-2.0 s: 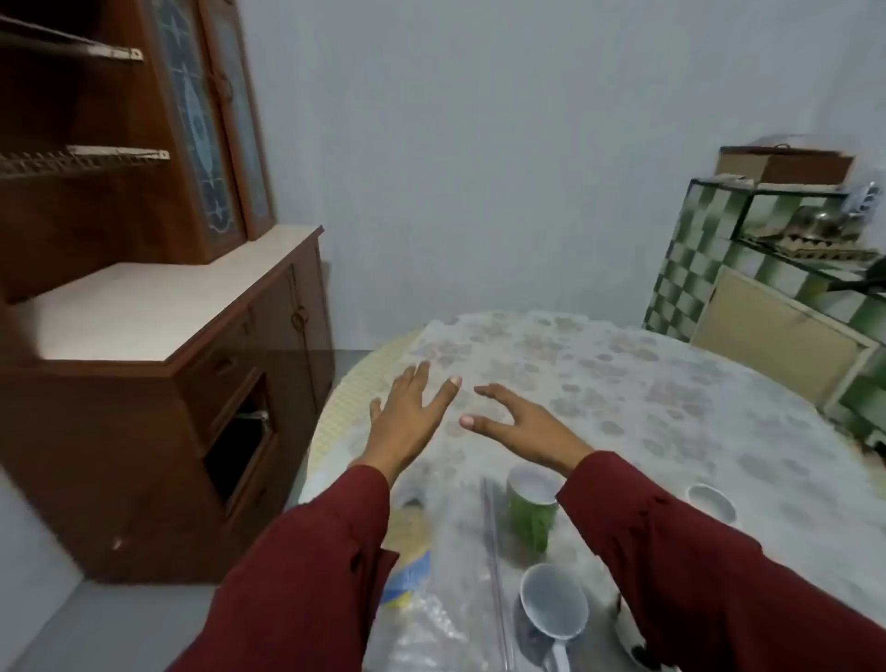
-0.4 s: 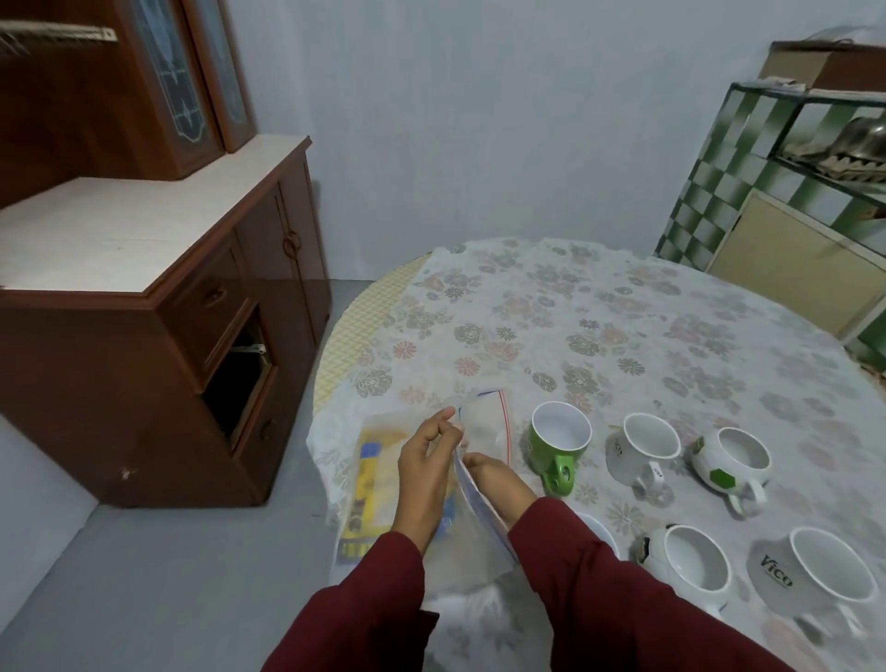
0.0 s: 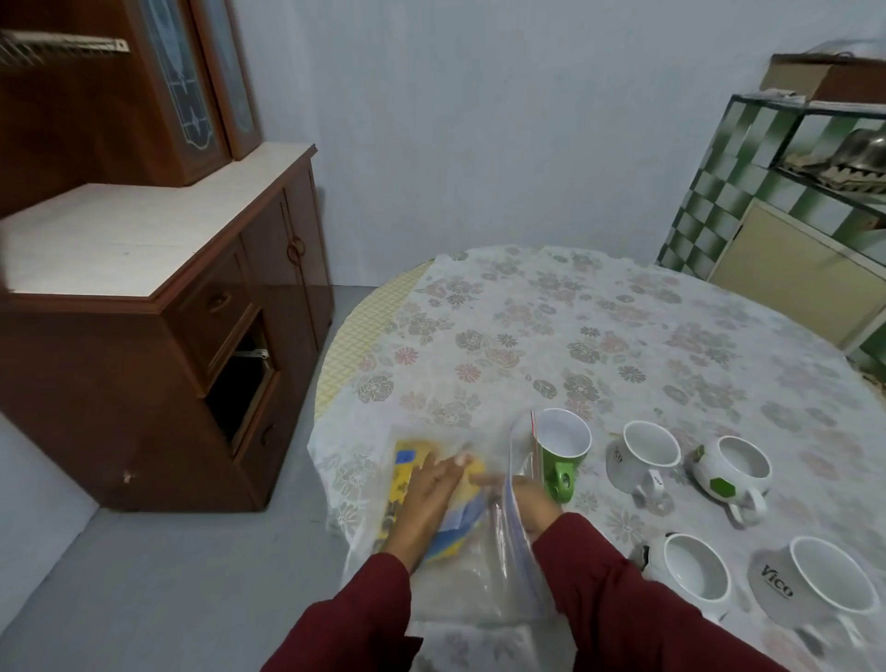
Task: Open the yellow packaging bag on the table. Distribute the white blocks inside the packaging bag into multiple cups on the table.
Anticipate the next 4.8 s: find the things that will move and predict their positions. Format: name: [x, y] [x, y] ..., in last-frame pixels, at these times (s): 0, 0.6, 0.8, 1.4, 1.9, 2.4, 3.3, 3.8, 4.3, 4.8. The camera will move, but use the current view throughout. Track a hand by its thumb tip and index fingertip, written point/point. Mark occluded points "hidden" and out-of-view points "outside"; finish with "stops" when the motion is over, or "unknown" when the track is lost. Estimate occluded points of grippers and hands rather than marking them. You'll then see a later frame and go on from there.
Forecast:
yellow packaging bag: [436, 502] [560, 488] [577, 451] [554, 413] [574, 461] [568, 489] [547, 497] [508, 508] [567, 499] [613, 518]
clear zip bag: [457, 529] [434, 521] [432, 518] [414, 523] stops
left hand: [469, 462]/[477, 461] [483, 551]/[431, 488] [480, 544]/[434, 476] [493, 424]/[496, 430] [497, 415]/[536, 412] [527, 436]/[567, 439] [522, 452]/[563, 456] [475, 461]/[507, 464] [535, 459]/[565, 461] [565, 460]/[596, 466]
right hand: [488, 489]/[476, 476] [561, 428]/[539, 421] [584, 390]/[546, 392] [569, 343]/[579, 349] [570, 379]/[545, 398] [582, 422]/[581, 393] [543, 477]/[542, 482] [609, 511]/[623, 515] [558, 535]/[559, 517] [669, 479]/[682, 484]

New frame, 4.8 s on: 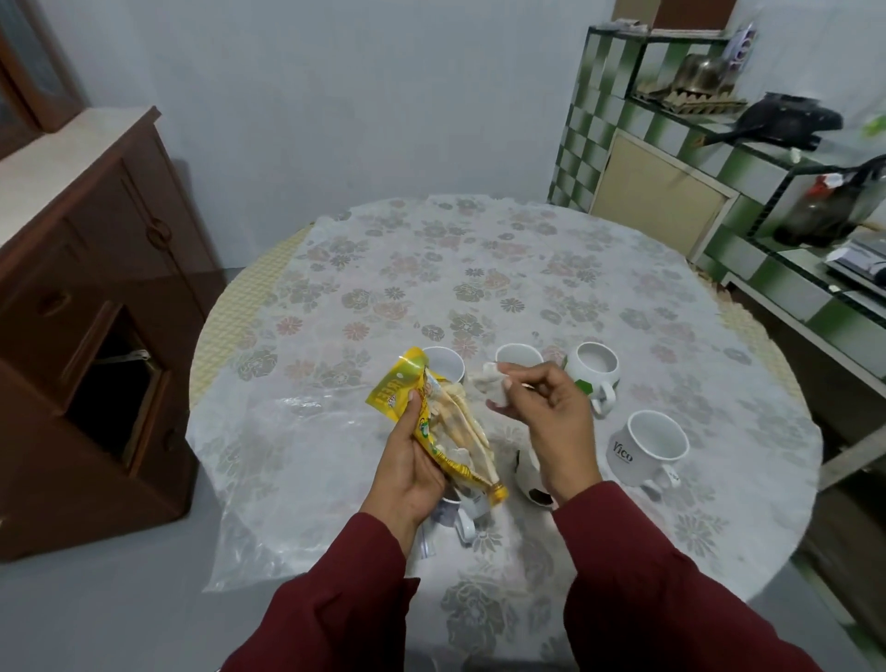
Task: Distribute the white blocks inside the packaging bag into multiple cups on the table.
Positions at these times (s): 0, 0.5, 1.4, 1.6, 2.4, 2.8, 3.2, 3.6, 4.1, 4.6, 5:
yellow packaging bag: [440, 427] [473, 426] [501, 419] [509, 422] [465, 406] [442, 408] [405, 402] [400, 399] [415, 390] [434, 390] [446, 390]
small white block: [487, 378] [517, 412] [564, 464] [564, 464] hidden hidden hidden hidden hidden hidden hidden
small white block: hidden hidden [612, 386] [656, 415] hidden hidden hidden hidden hidden hidden hidden
small white block: hidden hidden hidden hidden hidden [442, 400] [439, 337] hidden hidden hidden hidden
small white block: hidden hidden hidden hidden hidden hidden hidden hidden hidden [453, 373] [517, 346]
left hand: [423, 389]/[456, 389] [459, 389]/[487, 392] [489, 383]/[512, 384] [495, 383]/[519, 386] [467, 379]/[497, 378] [432, 372]/[471, 379] [387, 364]/[428, 373] [383, 364]/[420, 372] [403, 357]/[432, 355] [417, 352]/[450, 359] [429, 353]/[458, 357]
right hand: [502, 384]/[508, 385] [539, 424]/[539, 409] [625, 389]/[633, 389] [671, 423]/[674, 421] [487, 407]/[479, 395] [456, 392]/[454, 389] [457, 350]/[461, 342] [424, 358]/[425, 346] [438, 428]/[425, 412] [461, 361]/[456, 362] [535, 353]/[521, 343]

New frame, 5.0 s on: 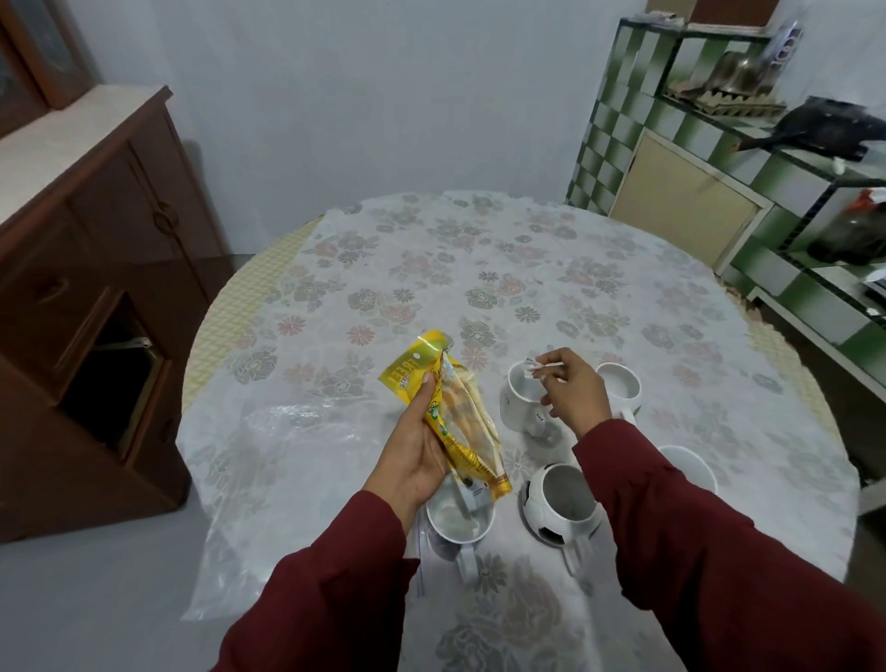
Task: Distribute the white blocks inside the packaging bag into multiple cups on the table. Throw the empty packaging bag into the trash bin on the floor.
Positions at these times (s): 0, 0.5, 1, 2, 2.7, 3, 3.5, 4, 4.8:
yellow packaging bag: [453, 416] [459, 408] [474, 410] [468, 398] [352, 436] [341, 487] [345, 484] [231, 539] outside
clear zip bag: [305, 499] [305, 499] [305, 499] [305, 499] [305, 499] [314, 508] [315, 500] [187, 574] outside
small white block: hidden hidden [501, 409] [622, 384] hidden hidden hidden hidden hidden
left hand: [436, 375]/[467, 378] [450, 372]/[483, 376] [467, 370]/[496, 377] [453, 359]/[482, 367] [317, 446]/[294, 405] [300, 491]/[268, 435] [307, 490]/[294, 444] [176, 574]/[163, 520] outside
right hand: [552, 377]/[538, 365] [480, 434]/[465, 415] [505, 407]/[499, 393] [505, 386]/[513, 380] [414, 451]/[396, 428] [358, 497]/[374, 444] [352, 527]/[370, 477] [273, 558]/[269, 542] outside

